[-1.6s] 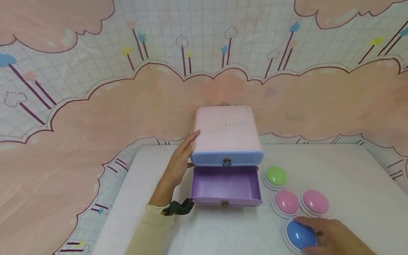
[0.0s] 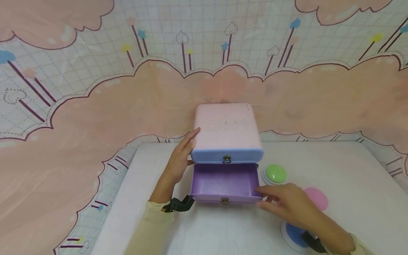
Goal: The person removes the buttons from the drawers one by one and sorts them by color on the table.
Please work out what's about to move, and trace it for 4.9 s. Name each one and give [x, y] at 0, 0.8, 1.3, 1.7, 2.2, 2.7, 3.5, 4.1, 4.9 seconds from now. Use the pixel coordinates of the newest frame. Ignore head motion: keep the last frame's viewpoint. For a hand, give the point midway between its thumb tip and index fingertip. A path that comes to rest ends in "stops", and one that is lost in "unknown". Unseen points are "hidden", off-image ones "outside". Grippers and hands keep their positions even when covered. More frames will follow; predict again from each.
purple drawer with ring pull: [225, 185] [226, 183] [226, 181] [226, 178] [226, 175] [225, 174] [226, 174] [226, 174] [226, 170]
right hand: [252, 199] [251, 193] [251, 187] [250, 181] [250, 174] [242, 180] [222, 189] [222, 188] [221, 181]

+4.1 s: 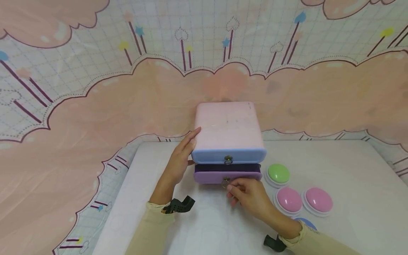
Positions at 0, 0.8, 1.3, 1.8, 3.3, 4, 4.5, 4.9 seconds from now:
purple drawer with ring pull: hidden [222, 180] [222, 180] [222, 180] [224, 180] [226, 185] [227, 192] [228, 196]
right hand: [223, 189] [222, 182] [223, 180] [223, 181] [223, 187] [223, 198] [222, 210] [222, 216]

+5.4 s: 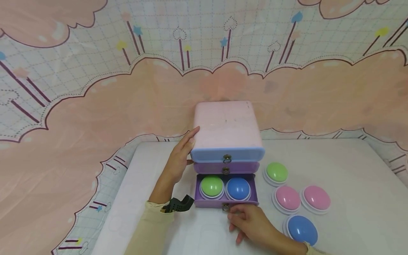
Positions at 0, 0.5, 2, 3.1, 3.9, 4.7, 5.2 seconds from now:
green round button: [212, 187] [212, 187] [210, 187] [210, 190] [212, 188] [216, 187] [224, 189]
right hand: [223, 214] [230, 205] [202, 187] [203, 191] [204, 188] [209, 186] [217, 187]

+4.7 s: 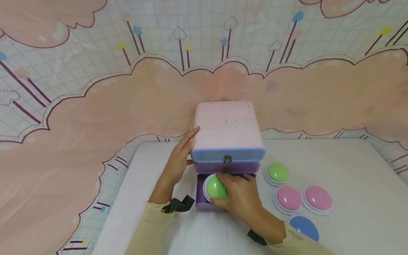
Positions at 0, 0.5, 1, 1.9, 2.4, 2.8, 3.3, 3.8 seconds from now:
green round button: [216, 188] [224, 190] [245, 191] [286, 177] [302, 171] stops
right hand: [210, 186] [218, 187] [236, 188] [279, 175] [294, 168] [297, 166] [296, 168] [295, 169]

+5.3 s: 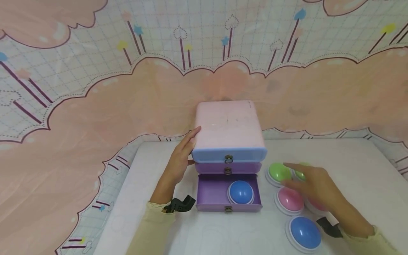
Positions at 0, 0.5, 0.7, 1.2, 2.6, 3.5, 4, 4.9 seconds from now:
blue round button: [241, 193] [241, 193] [241, 193] [240, 192] [238, 191] [243, 190] [247, 188] [265, 189]
right hand: [278, 173] [260, 183] [252, 186] [238, 190] [231, 191] [237, 189] [240, 187] [258, 187]

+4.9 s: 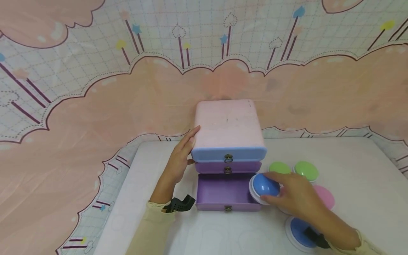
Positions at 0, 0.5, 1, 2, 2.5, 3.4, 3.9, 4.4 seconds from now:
blue round button: [265, 188] [287, 189] [310, 193] [335, 217] [342, 227] [339, 229] stops
right hand: [257, 186] [279, 189] [304, 193] [329, 214] [337, 227] [334, 231] [330, 228] [299, 208]

